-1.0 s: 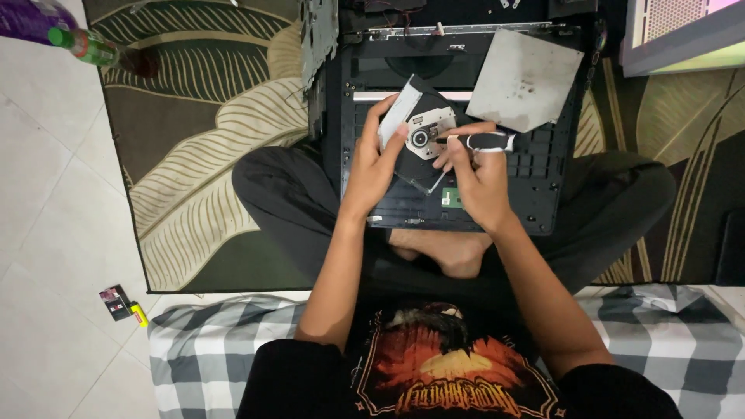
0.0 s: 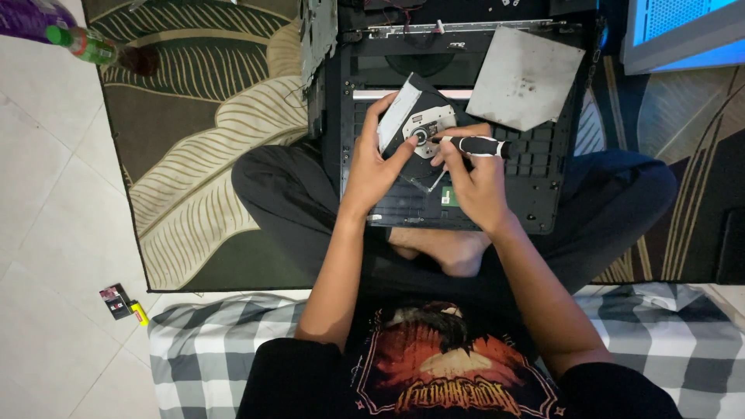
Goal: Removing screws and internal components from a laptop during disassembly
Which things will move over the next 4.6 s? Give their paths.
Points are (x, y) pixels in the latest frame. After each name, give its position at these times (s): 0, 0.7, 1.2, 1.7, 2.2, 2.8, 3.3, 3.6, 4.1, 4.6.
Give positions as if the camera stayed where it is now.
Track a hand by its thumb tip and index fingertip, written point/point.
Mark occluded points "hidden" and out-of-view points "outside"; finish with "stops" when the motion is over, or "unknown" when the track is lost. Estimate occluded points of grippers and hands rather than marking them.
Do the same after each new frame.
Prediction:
left hand: (417, 140)/(400, 94) (396, 127)/(398, 97) (397, 126)/(400, 97) (396, 128)/(399, 99) (395, 127)/(399, 97) (396, 127)/(400, 96) (421, 136)/(401, 94) (422, 138)/(399, 92) stops

